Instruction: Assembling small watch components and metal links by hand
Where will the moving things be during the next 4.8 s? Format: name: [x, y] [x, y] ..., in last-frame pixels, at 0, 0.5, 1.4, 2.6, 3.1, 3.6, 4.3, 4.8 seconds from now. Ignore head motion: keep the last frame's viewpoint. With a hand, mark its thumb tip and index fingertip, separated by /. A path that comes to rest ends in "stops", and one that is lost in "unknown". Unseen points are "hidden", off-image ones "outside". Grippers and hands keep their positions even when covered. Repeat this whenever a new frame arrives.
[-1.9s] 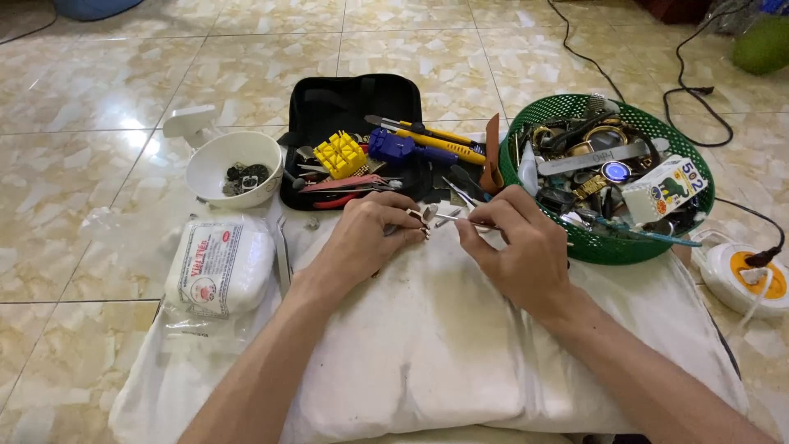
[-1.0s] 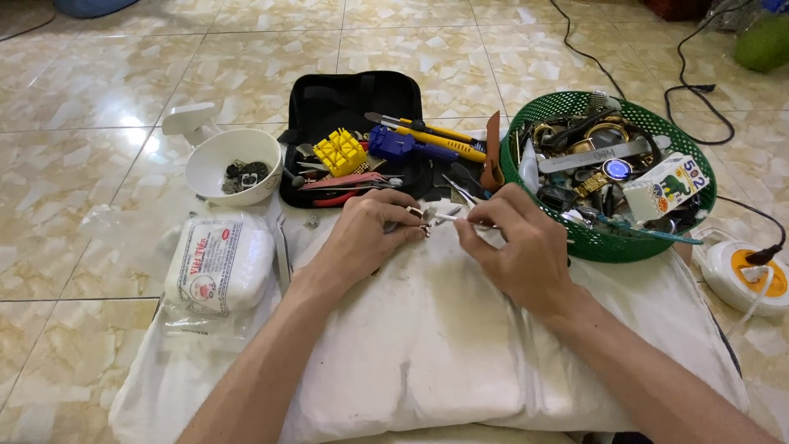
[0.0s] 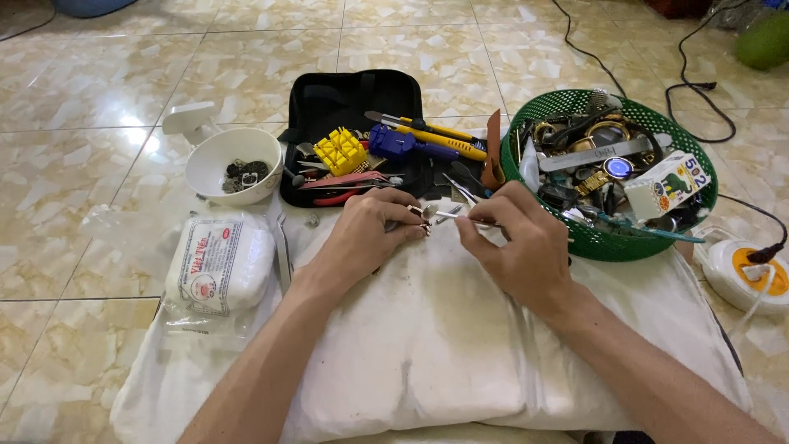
small watchmaker's hammer: [459, 217] [460, 217] [461, 199] [462, 195] [463, 195] [459, 205] stops
gold metal watch band: [415, 217] [418, 218] [420, 210] [410, 200] [410, 223] stops
left hand: [422, 230]/[424, 226] [423, 231]/[427, 226] [424, 216]/[429, 210] [426, 204]/[429, 199] [425, 228]/[426, 217] [420, 222]/[425, 216] stops
right hand: [460, 218]/[474, 219] [460, 217]/[476, 218] [471, 200]/[476, 204] [475, 198]/[480, 202] [474, 198]/[479, 202] [472, 207]/[471, 208] stops

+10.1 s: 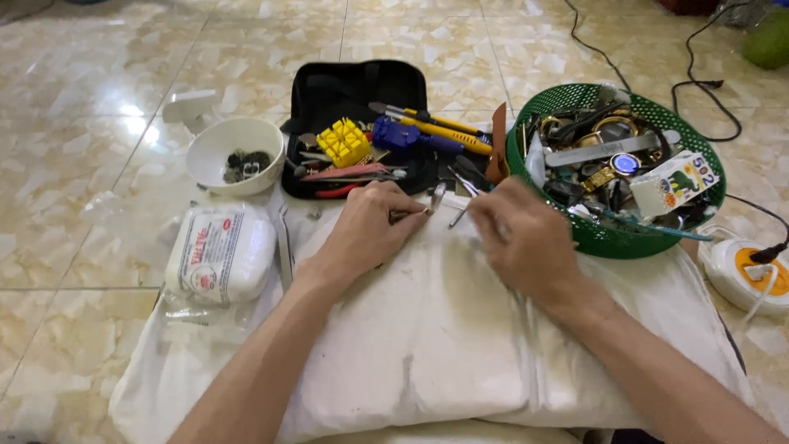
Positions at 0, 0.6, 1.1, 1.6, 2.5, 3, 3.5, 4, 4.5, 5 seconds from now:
small watchmaker's hammer: [461, 203] [464, 202] [459, 204] [463, 199] [482, 205] [486, 208] [487, 206] [487, 208] [459, 200] [465, 194]
gold metal watch band: [406, 215] [407, 207] [410, 206] [410, 204] [417, 204] [417, 202] [431, 199] [429, 199] [410, 209] [403, 209]
left hand: [418, 216]/[427, 209] [422, 207]/[427, 203] [426, 210]/[430, 206] [426, 204]/[428, 197] [433, 204]/[434, 204] [431, 205]/[430, 196] [431, 200]/[430, 197] [435, 211]/[432, 193] [421, 216]/[424, 205] [419, 216]/[422, 206]
right hand: [470, 206]/[471, 209] [465, 204]/[463, 193] [436, 210]/[429, 196] [446, 198]/[439, 195] [447, 197]/[440, 192] [446, 201]/[441, 194] [449, 193]/[446, 189] [448, 195]/[447, 192] [462, 205]/[465, 202] [474, 195]/[471, 195]

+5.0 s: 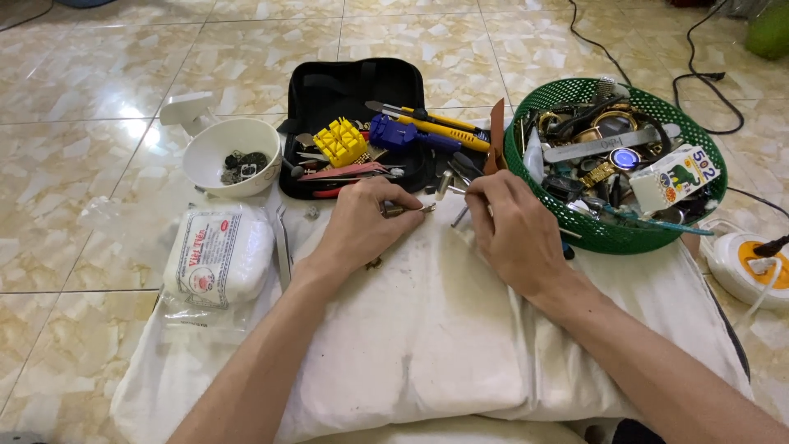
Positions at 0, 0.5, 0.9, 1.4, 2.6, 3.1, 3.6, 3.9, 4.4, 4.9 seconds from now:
small watchmaker's hammer: [462, 192] [448, 203] [454, 191] [469, 182] [497, 214] stops
gold metal watch band: [402, 208] [400, 207] [402, 208] [397, 206] [369, 188] [376, 188] [393, 178] [404, 192] [398, 194] [412, 191]
left hand: [417, 215]/[421, 206] [416, 213]/[421, 202] [414, 215]/[421, 205] [415, 213]/[419, 201] [379, 166]/[386, 173] [380, 163]/[387, 164] [397, 182]/[382, 141] [391, 191]/[387, 153] [415, 203]/[416, 189] [410, 192]/[419, 185]
right hand: [473, 194]/[470, 194] [452, 202]/[448, 199] [461, 194]/[454, 189] [473, 186]/[465, 182] [386, 258]/[377, 242] [410, 228]/[402, 219] [405, 211]/[409, 192] [416, 208]/[419, 191] [439, 197]/[424, 177] [442, 198]/[428, 179]

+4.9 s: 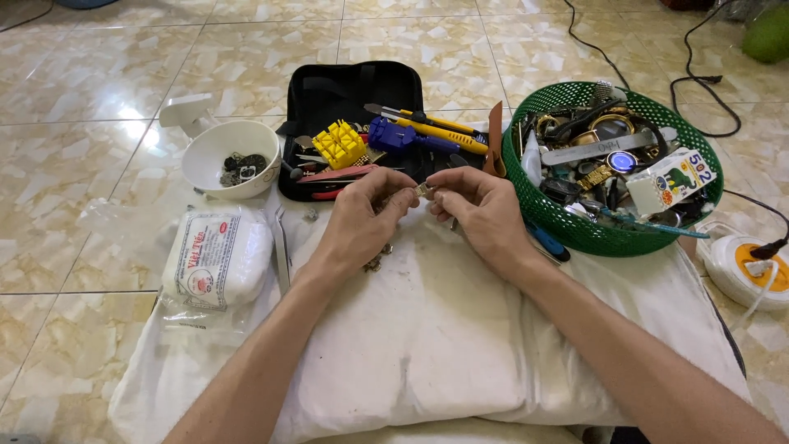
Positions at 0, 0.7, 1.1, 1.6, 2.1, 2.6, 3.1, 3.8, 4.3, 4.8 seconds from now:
gold metal watch band: [413, 192] [394, 201] [395, 202] [394, 206] [386, 212] [371, 196] [365, 200] [388, 205] [398, 216] [401, 217]
left hand: [410, 194]/[419, 186] [420, 203]/[422, 195] [421, 207]/[423, 200] [422, 212]/[422, 205] [405, 195]/[408, 190] [390, 174]/[392, 175] [381, 166]/[381, 169] [416, 210]/[416, 201] [426, 219]/[424, 214] [427, 222]/[422, 218]
right hand: [443, 200]/[428, 181] [439, 203]/[437, 191] [435, 199]/[434, 182] [430, 204]/[439, 189] [428, 212]/[420, 206] [380, 237]/[381, 227] [371, 232]/[373, 231] [437, 218]/[431, 208] [447, 199]/[432, 195] [442, 206]/[429, 198]

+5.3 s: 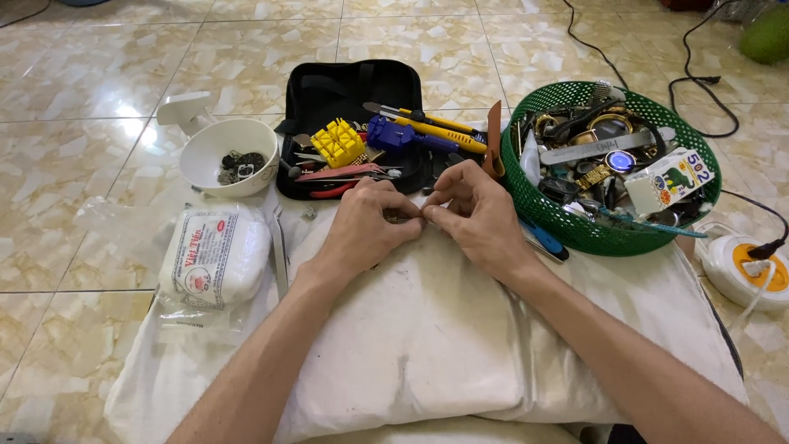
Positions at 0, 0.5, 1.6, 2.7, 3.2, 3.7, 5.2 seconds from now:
right hand: [432, 213]/[435, 189] [433, 220]/[431, 202] [435, 221]/[424, 211] stops

